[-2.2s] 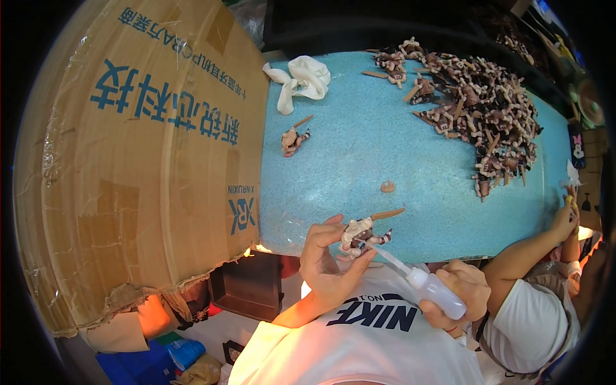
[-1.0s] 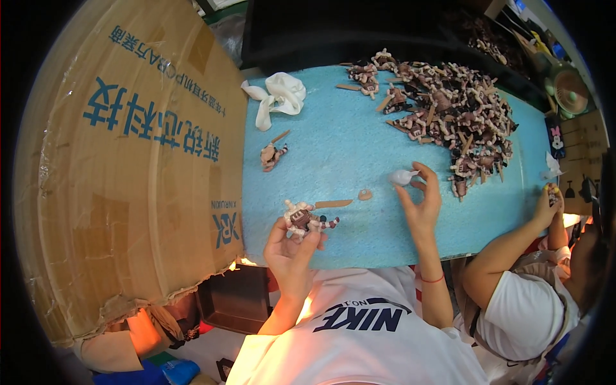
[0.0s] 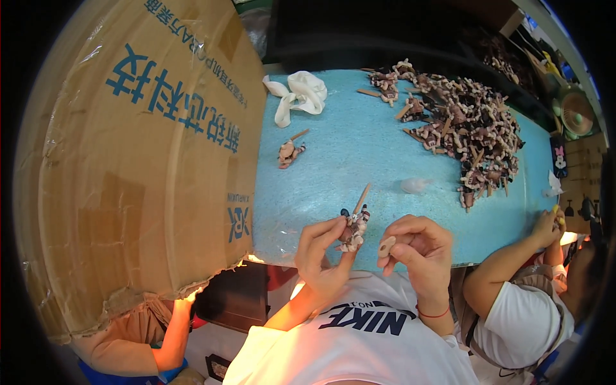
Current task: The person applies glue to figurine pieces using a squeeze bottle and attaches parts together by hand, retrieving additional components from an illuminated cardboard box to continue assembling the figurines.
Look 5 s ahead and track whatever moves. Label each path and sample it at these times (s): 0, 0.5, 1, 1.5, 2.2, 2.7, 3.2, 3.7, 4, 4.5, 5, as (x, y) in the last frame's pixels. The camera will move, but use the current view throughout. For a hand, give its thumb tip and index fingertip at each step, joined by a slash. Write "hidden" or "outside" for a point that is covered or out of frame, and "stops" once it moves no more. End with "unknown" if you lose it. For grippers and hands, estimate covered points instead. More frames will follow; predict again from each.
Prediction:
brown and white figurine with sword: (353, 231) (357, 239) (359, 238) (363, 234) (374, 245) (376, 243) (379, 241) (376, 226) (379, 233) (389, 245) (383, 250)
small tan disc piece: (387, 246) (371, 248) (373, 245) (371, 247) (379, 258) (382, 254) (385, 253) (364, 227) (366, 229) (377, 245) (384, 263)
left hand: (353, 243)/(342, 223) (349, 248)/(345, 231) (346, 245)/(345, 230) (350, 256)/(353, 221) (369, 262)/(371, 230) (370, 261)/(373, 227) (374, 259)/(379, 224) (350, 226)/(381, 217) (345, 223)/(387, 221) (363, 252)/(389, 231) (390, 271)/(388, 234)
right hand: (394, 248)/(390, 230) (380, 249)/(381, 238) (378, 246)/(379, 237) (377, 248)/(380, 241) (387, 256)/(395, 223) (386, 254)/(396, 219) (387, 252)/(397, 217) (414, 239)/(425, 215) (386, 251)/(398, 227) (393, 260)/(403, 235) (393, 268)/(405, 221)

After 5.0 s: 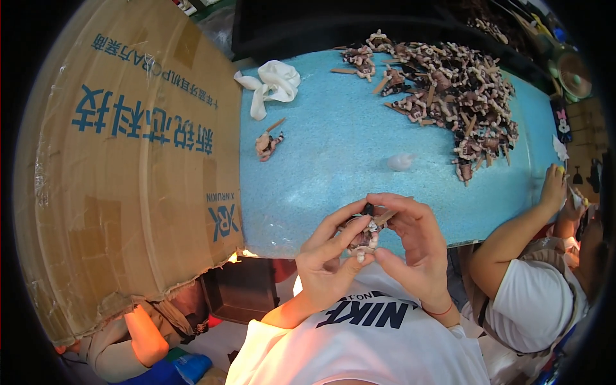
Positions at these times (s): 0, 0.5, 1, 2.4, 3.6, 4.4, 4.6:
brown and white figurine with sword: (363, 236) (361, 237) (371, 233) (374, 228) (372, 231) (323, 188) (282, 176)
small tan disc piece: (362, 251) (364, 253) (376, 247) (379, 242) (346, 230) (311, 189) (274, 178)
left hand: (374, 258)/(367, 218) (371, 254)/(369, 220) (375, 252)/(377, 214) (374, 248)/(372, 208) (330, 229)/(372, 215) (315, 193)/(328, 182) (293, 179)/(289, 169)
right hand: (376, 255)/(383, 202) (378, 253)/(380, 205) (385, 246)/(401, 184) (384, 245)/(396, 174) (371, 250)/(387, 209) (379, 240)/(399, 198) (379, 229)/(386, 194)

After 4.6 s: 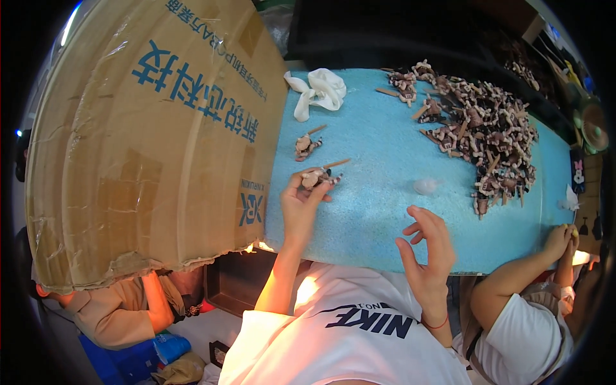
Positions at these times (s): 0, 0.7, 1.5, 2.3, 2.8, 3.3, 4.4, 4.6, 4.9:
translucent glue squeeze bottle: (425, 186) (425, 186) (425, 186) (425, 186) (425, 185) (431, 185) (437, 184) stops
brown and white figurine with sword: (318, 178) (311, 153) stops
small tan disc piece: (309, 178) (309, 152) stops
left hand: (326, 183)/(323, 173) (318, 160)/(298, 159) (386, 150)/(388, 141) (393, 151)/(394, 140) (395, 143)/(397, 130) (382, 230)/(383, 216) (228, 149)/(229, 139) (234, 134)/(233, 122) (233, 123)/(229, 110)
right hand: (400, 243)/(413, 211) (398, 235)/(402, 211) (435, 232)/(434, 225) (442, 203)/(443, 193) (418, 201)/(434, 174) (423, 193)/(430, 178) (434, 184)/(439, 172) stops

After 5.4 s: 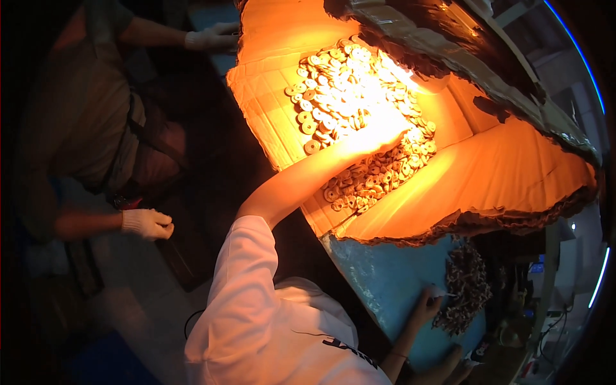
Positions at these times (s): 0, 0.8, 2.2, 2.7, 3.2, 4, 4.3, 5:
translucent glue squeeze bottle: (436, 293) (433, 292) (428, 292) (428, 296) (427, 295) (429, 296) (429, 298) (447, 316)
brown and white figurine with sword: (457, 253) (457, 253) (457, 253) (457, 253) (457, 248) (436, 260) (438, 262) (450, 262)
left hand: (397, 125)/(393, 121) (385, 121)/(382, 123) (415, 271)/(417, 269) (448, 245)/(445, 239) (449, 241)/(452, 237) (424, 246)/(434, 239) (428, 269)/(437, 243) (440, 263)/(441, 248)
right hand: (427, 292)/(433, 287) (426, 291)/(431, 286) (416, 292)/(428, 288) (418, 294)/(427, 290) (418, 293)/(427, 291) (420, 294)/(428, 292) (419, 295)/(428, 292) (439, 315)/(444, 309)

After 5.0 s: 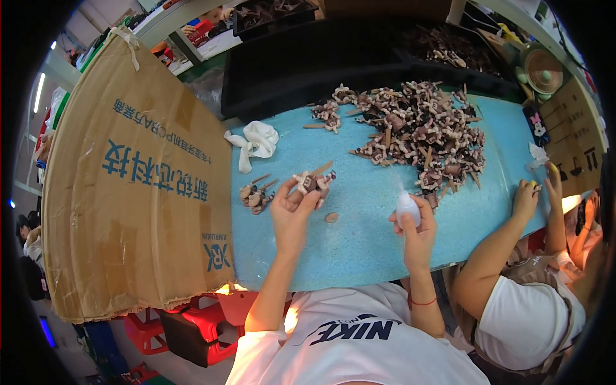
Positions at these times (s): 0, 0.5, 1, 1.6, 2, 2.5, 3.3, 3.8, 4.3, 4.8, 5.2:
translucent glue squeeze bottle: (407, 208) (430, 231) (416, 280) (401, 284) (400, 284) (398, 285) (401, 283) (397, 286) (397, 286) (400, 287) (404, 292)
brown and white figurine with sword: (312, 185) (329, 228) (327, 242) (324, 247) (326, 247) (326, 248) stops
left hand: (314, 193)/(306, 175) (319, 235)/(330, 222) (340, 259)/(327, 235) (338, 265)/(320, 241) (340, 266)/(322, 242) (340, 267)/(321, 242) (338, 270)/(321, 244) stops
right hand: (400, 215)/(403, 198) (440, 236)/(432, 222) (413, 299)/(431, 264) (386, 301)/(412, 268) (385, 301)/(410, 267) (382, 303)/(409, 270) (384, 303)/(412, 269) (376, 306)/(402, 271) (376, 307)/(404, 273) (379, 308)/(407, 271) (382, 316)/(411, 278)

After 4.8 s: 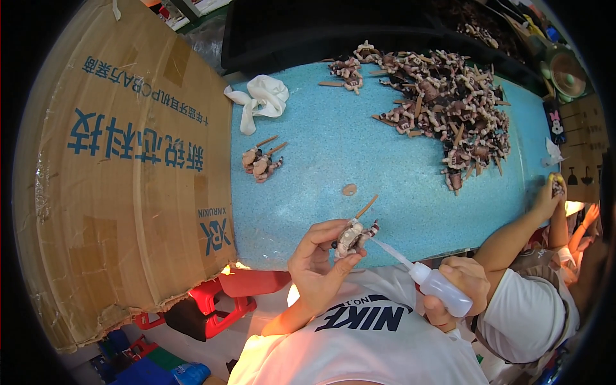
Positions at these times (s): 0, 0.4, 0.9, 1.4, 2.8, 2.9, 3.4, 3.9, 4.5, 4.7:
translucent glue squeeze bottle: (440, 288) (441, 295) (427, 299) (429, 299) (443, 286) (456, 278) (400, 180) (385, 171) stops
brown and white figurine with sword: (351, 238) (352, 238) (353, 239) (347, 242) (349, 240) (348, 239) (291, 217) (303, 213) (323, 227) (322, 230)
small tan disc piece: (348, 190) (348, 190) (348, 190) (348, 190) (348, 190) (348, 190) (348, 190) (348, 190) (341, 238) (336, 240)
left hand: (358, 258)/(344, 230) (357, 258)/(343, 230) (359, 259)/(343, 233) (355, 264)/(339, 234) (353, 261)/(340, 234) (352, 261)/(339, 232) (289, 232)/(290, 208) (304, 228)/(299, 209) (323, 241)/(308, 223) (320, 240)/(309, 226)
right hand: (410, 306)/(446, 270) (411, 315)/(448, 277) (401, 313)/(436, 279) (403, 315)/(438, 280) (423, 309)/(452, 265) (451, 315)/(464, 260) (397, 189)/(406, 170) (375, 198)/(369, 188) (353, 239)/(346, 227) (347, 240)/(339, 228)

